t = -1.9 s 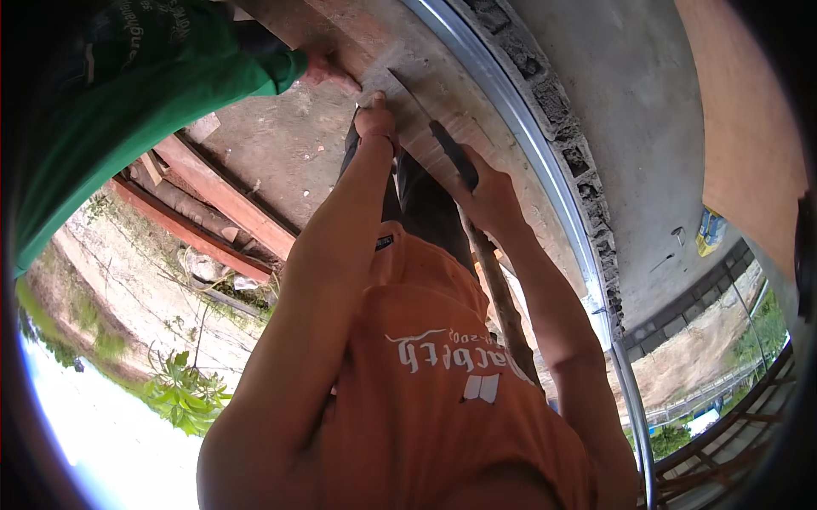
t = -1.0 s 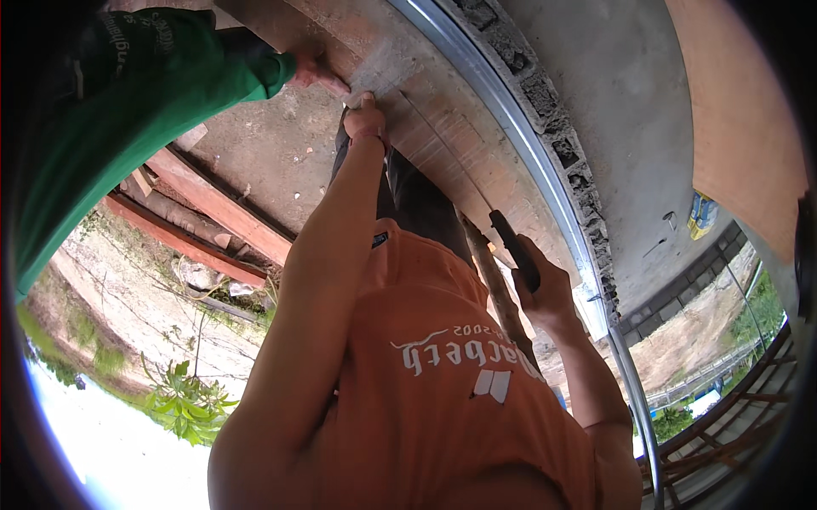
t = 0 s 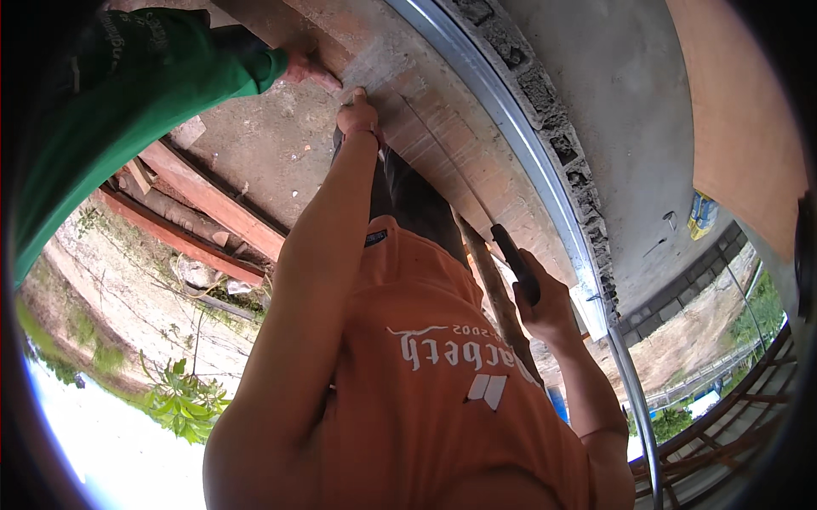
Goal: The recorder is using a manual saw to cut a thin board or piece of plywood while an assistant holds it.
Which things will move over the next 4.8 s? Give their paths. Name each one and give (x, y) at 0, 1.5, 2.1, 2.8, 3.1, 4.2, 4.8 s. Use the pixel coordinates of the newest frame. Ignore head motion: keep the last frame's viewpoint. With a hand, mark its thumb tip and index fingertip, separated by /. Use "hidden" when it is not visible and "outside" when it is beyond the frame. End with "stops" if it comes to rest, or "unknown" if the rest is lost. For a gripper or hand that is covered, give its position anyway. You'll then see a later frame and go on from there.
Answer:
hand saw with black handle: (498, 231) (500, 225) (492, 216) (430, 125) (508, 237) (514, 251) (447, 152)
left hand: (369, 82)/(357, 104) (406, 118)/(386, 121) (399, 118)/(375, 121) (410, 114)/(384, 118) (400, 115)/(377, 122) (398, 114)/(372, 122) (390, 113)/(382, 119)
right hand: (510, 279)/(514, 240) (517, 278)/(522, 236) (509, 268)/(515, 226) (448, 169)/(455, 140) (514, 271)/(519, 235) (530, 296)/(532, 255) (468, 194)/(463, 174)

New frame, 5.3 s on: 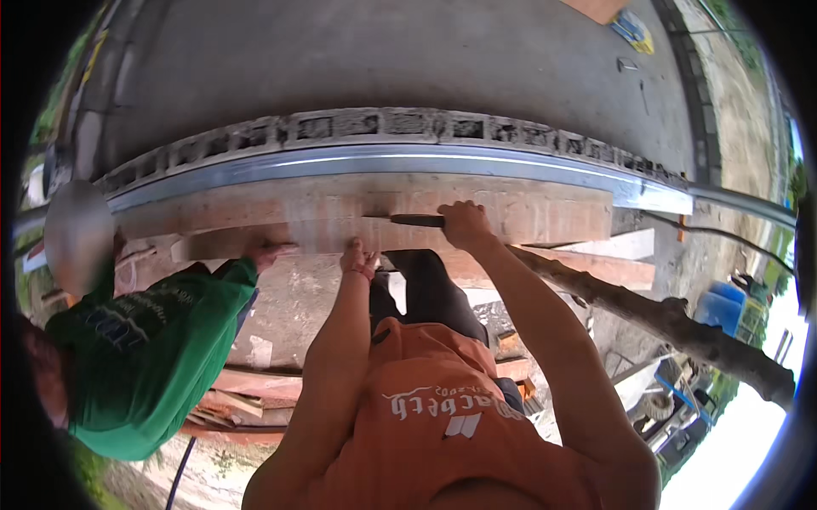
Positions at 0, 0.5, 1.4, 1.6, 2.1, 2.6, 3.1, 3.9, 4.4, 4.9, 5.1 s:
hand saw with black handle: (401, 219) (385, 221) (380, 215) (385, 220) (383, 219) (388, 215) (415, 216) (395, 218) (387, 218) (403, 215) (467, 227)
left hand: (354, 236)/(360, 238) (345, 230)/(345, 235) (397, 223)/(399, 237) (395, 227)/(392, 242) (392, 226)/(388, 243) (394, 221)/(389, 241) (393, 222)/(386, 243) (397, 229)/(392, 245) (395, 226)/(388, 245) (387, 224)/(379, 244) (383, 226)/(376, 245)
right hand: (450, 221)/(445, 216) (420, 237)/(423, 225) (422, 237)/(409, 208) (422, 242)/(408, 216) (433, 235)/(419, 208) (426, 230)/(415, 210) (458, 231)/(445, 210) (438, 237)/(426, 213) (423, 232)/(410, 212) (439, 222)/(426, 204) (518, 247)/(499, 220)

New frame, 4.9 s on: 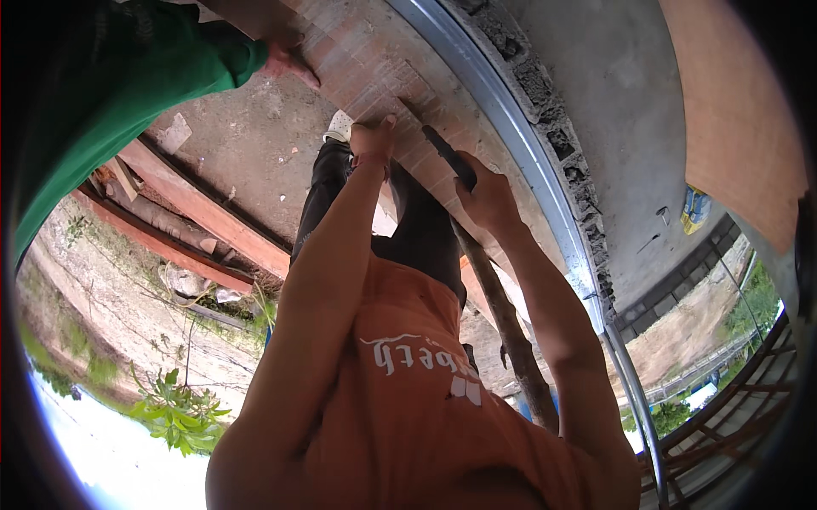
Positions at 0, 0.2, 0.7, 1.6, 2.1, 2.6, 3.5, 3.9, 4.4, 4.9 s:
hand saw with black handle: (429, 133) (478, 203) (425, 142) (419, 145) (414, 144) (428, 156) (416, 144) (422, 150) (426, 145) (421, 122)
left hand: (393, 116)/(364, 125) (388, 114)/(361, 123) (393, 117)/(366, 125) (442, 84)/(442, 39) (464, 90)/(456, 50) (470, 93)/(464, 54) (463, 88)/(457, 53) (462, 86)/(459, 47) (444, 68)/(432, 40) (431, 153)/(412, 147)
right hand: (457, 172)/(459, 145) (505, 264)/(510, 226) (452, 198)/(455, 164) (434, 197)/(442, 164) (429, 190)/(438, 157) (453, 203)/(454, 164) (433, 208)/(438, 163) (445, 208)/(446, 166) (450, 198)/(449, 157) (429, 155)/(437, 118)

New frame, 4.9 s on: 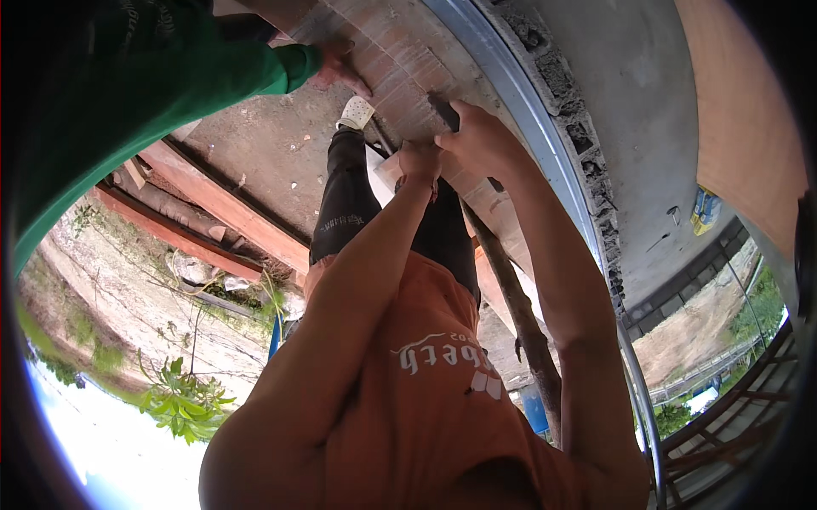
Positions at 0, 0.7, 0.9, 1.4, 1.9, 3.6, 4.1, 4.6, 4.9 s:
hand saw with black handle: (442, 108) (525, 219) (484, 173) (452, 103) (439, 107) (475, 148) (504, 190) (508, 205) (459, 132)
left hand: (449, 142)/(429, 135) (428, 120)/(401, 123) (403, 104)/(381, 110) (437, 116)/(407, 116) (421, 114)/(400, 117) (415, 108)/(383, 114) (410, 111)/(376, 111) (414, 108)/(381, 110) (420, 106)/(385, 109)
right hand: (450, 142)/(458, 105) (546, 291)/(551, 246) (512, 235)/(516, 191) (481, 161)/(486, 123) (458, 159)/(462, 127) (504, 201)/(504, 167) (526, 246)/(531, 205) (522, 254)/(527, 213) (482, 178)/(486, 145)

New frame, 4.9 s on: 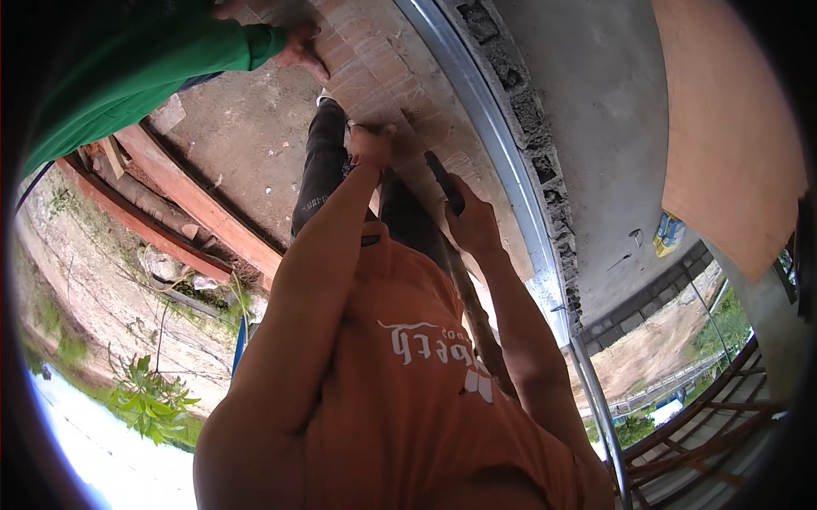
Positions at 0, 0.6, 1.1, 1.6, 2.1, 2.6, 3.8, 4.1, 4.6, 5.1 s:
hand saw with black handle: (431, 158) (432, 154) (415, 142) (421, 146) (419, 138) (366, 77) (351, 65) (358, 58) (354, 53) (362, 53)
left hand: (397, 128)/(363, 127) (401, 126)/(365, 123) (408, 150)/(402, 149) (406, 156)/(399, 161) (402, 148)/(385, 145) (347, 94)/(344, 96) (378, 11)/outside (383, 41)/outside (384, 44)/outside (389, 48)/outside
right hand: (449, 203)/(455, 172) (443, 197)/(450, 169) (419, 181)/(432, 154) (430, 189)/(439, 160) (431, 183)/(438, 150) (376, 124)/(388, 94) (364, 119)/(376, 84) (373, 104)/(380, 73) (363, 91)/(371, 62) (377, 95)/(392, 61)

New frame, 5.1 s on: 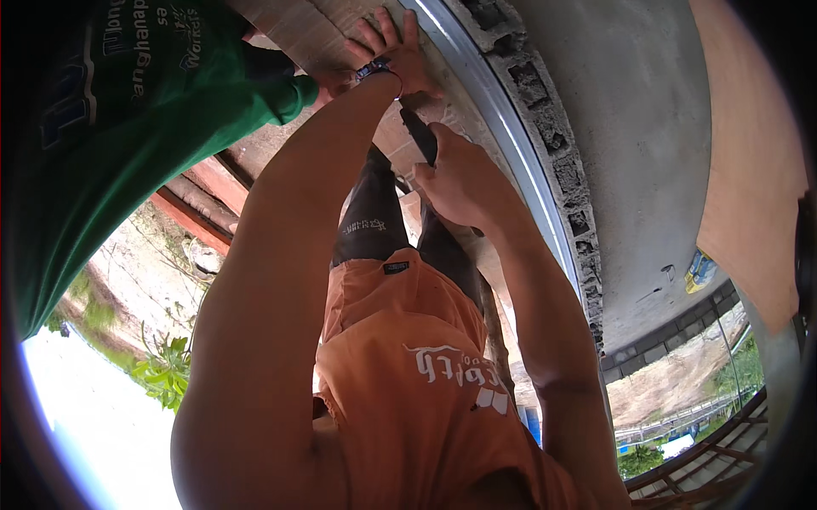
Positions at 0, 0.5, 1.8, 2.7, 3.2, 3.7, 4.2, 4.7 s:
hand saw with black handle: (411, 120) (456, 211) (431, 138) (453, 187) (442, 170) (441, 159) (447, 162) (449, 168)
left hand: (437, 96)/(407, 17) (430, 89)/(401, 12) (475, 93)/(446, 15) (467, 99)/(434, 15) (463, 97)/(432, 18) (471, 98)/(439, 14) stops
right hand: (424, 168)/(440, 127) (475, 282)/(483, 236) (450, 209)/(457, 169) (467, 241)/(475, 201) (460, 226)/(465, 191) (457, 214)/(463, 177) (461, 217)/(467, 181) (469, 224)/(474, 187)

